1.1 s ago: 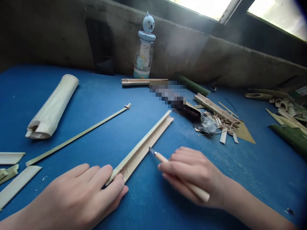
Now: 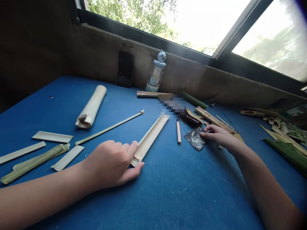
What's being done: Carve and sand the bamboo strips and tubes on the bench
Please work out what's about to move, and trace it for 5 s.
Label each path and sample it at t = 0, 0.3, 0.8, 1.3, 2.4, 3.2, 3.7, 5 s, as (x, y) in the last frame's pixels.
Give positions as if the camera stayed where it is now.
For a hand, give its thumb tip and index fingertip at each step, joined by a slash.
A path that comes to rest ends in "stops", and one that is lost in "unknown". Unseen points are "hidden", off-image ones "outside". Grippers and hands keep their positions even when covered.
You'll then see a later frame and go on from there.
long half-split bamboo piece: (150, 139) (153, 140) (154, 137) (153, 139) (153, 138) (151, 139) (151, 139) (156, 132)
black sandpaper piece with tan backing: (196, 138) (191, 123) (161, 140) (171, 127) (167, 130) (172, 123) (174, 121) hidden
left hand: (140, 162)/(134, 150) (141, 164)/(135, 151) (141, 164)/(131, 159) (139, 162)/(132, 159) (142, 159)/(133, 160) (143, 160)/(128, 161) (142, 159)/(128, 160) (138, 144)/(137, 135)
right hand: (202, 131)/(207, 133) (196, 128)/(187, 124) (164, 145)/(151, 142) (167, 139)/(155, 138) (159, 145)/(146, 146) (164, 137)/(152, 138) (167, 131)/(156, 132) (191, 119)/(189, 114)

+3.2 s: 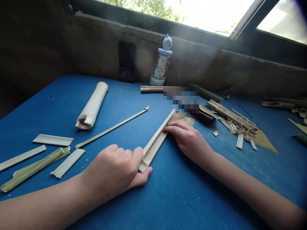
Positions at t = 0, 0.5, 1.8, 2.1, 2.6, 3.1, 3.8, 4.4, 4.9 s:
long half-split bamboo piece: (157, 140) (157, 140) (162, 132) (153, 131) (150, 130) (152, 133) hidden hidden (150, 132)
black-handled cleaver: (188, 105) (188, 105) (190, 105) (184, 101) (188, 98) (224, 92) (192, 122) (195, 114) (188, 110)
left hand: (149, 166)/(132, 165) (147, 164)/(132, 164) (142, 146)/(141, 135) (136, 136)/(132, 135) (134, 145)/(126, 143) (136, 152)/(126, 147) unknown
right hand: (172, 137)/(158, 139) (175, 130)/(162, 131) (204, 115)/(200, 109) (192, 109)/(192, 108) (196, 106)/(199, 108) (246, 104)/(240, 124) (214, 134)/(215, 151) (217, 129)/(219, 146) (207, 123)/(209, 138)

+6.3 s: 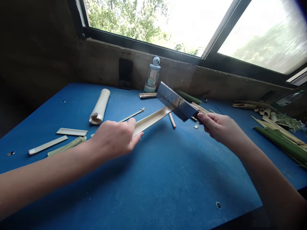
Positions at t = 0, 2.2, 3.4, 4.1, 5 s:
long half-split bamboo piece: (150, 120) (148, 114) hidden (144, 127) (145, 123)
black-handled cleaver: (180, 104) (181, 95) (168, 113) (168, 111) (171, 109)
left hand: (140, 133)/(128, 132) (139, 127)/(127, 127) unknown
right hand: (196, 113)/(200, 127) (195, 100)/(207, 119) (178, 120)/(186, 131) (178, 119)/(186, 131) (187, 108)/(196, 123)

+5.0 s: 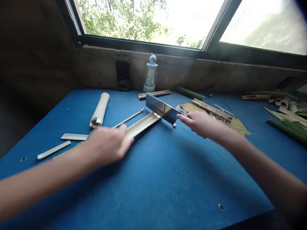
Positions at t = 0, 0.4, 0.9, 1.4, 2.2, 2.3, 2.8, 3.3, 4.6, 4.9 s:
long half-split bamboo piece: (141, 126) (142, 130) (142, 131) (146, 129) (156, 99) (157, 96) (150, 94) (152, 98) (140, 97) (142, 97)
black-handled cleaver: (166, 111) (167, 111) (168, 109) (191, 94) (192, 113) (192, 113) (192, 113) (192, 113) (168, 21) (172, 12)
left hand: (130, 135)/(119, 135) (132, 145)/(123, 145) (135, 145)/(124, 147) (148, 131)/(139, 130) (149, 106)/(146, 104) (150, 104)/(146, 103) (147, 91)/(142, 92) (149, 93)/(144, 96) (142, 89)/(128, 105) (144, 89)/(130, 106)
right hand: (184, 108)/(194, 123) (177, 118)/(187, 131) (180, 117)/(190, 131) (199, 107)/(204, 117) (185, 99)/(184, 99) (168, 84)/(168, 88) (155, 78)/(157, 89) (157, 69)/(152, 83) (231, 32)/(213, 80) (239, 24)/(227, 90)

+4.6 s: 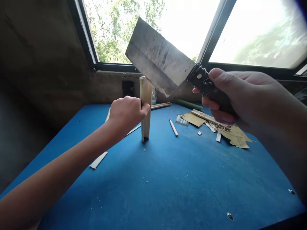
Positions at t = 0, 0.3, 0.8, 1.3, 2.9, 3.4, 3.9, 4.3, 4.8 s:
long half-split bamboo piece: (146, 110) (147, 110) (150, 110) (153, 111) (151, 114) stops
black-handled cleaver: (166, 63) (168, 60) (178, 62) (177, 56) (172, 57) (181, 57) (177, 56) (181, 59) (179, 64)
left hand: (147, 104)/(136, 117) (149, 104)/(138, 118) (152, 103)/(142, 117) (156, 103)/(146, 113) (149, 85)/(145, 79) (151, 84)/(146, 76) (152, 85)/(147, 78) (155, 83)/(150, 82) (156, 84)/(152, 85)
right hand: (205, 71)/(200, 98) (207, 70)/(209, 106) (223, 69)/(231, 115) (212, 54)/(223, 96) (207, 52)/(216, 77) (210, 61)/(220, 94) (213, 74)/(217, 99) (217, 83)/(220, 107) (211, 89)/(207, 106)

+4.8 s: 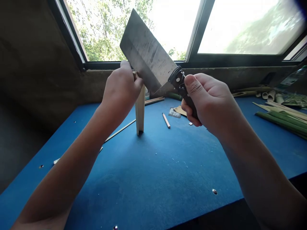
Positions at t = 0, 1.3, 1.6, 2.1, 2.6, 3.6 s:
long half-split bamboo piece: (140, 107) (137, 103) (138, 104) (134, 101) (130, 99) (136, 138)
black-handled cleaver: (153, 56) (146, 119) (145, 126) (145, 123) (180, 100) (174, 111)
flat pale green bamboo strip: hidden hidden (145, 93) (146, 115) stops
right hand: (183, 78)/(181, 94) (150, 122)/(156, 126) (152, 129)/(156, 133) (157, 126)/(163, 132) (191, 106)/(192, 112) (182, 112)/(187, 110)

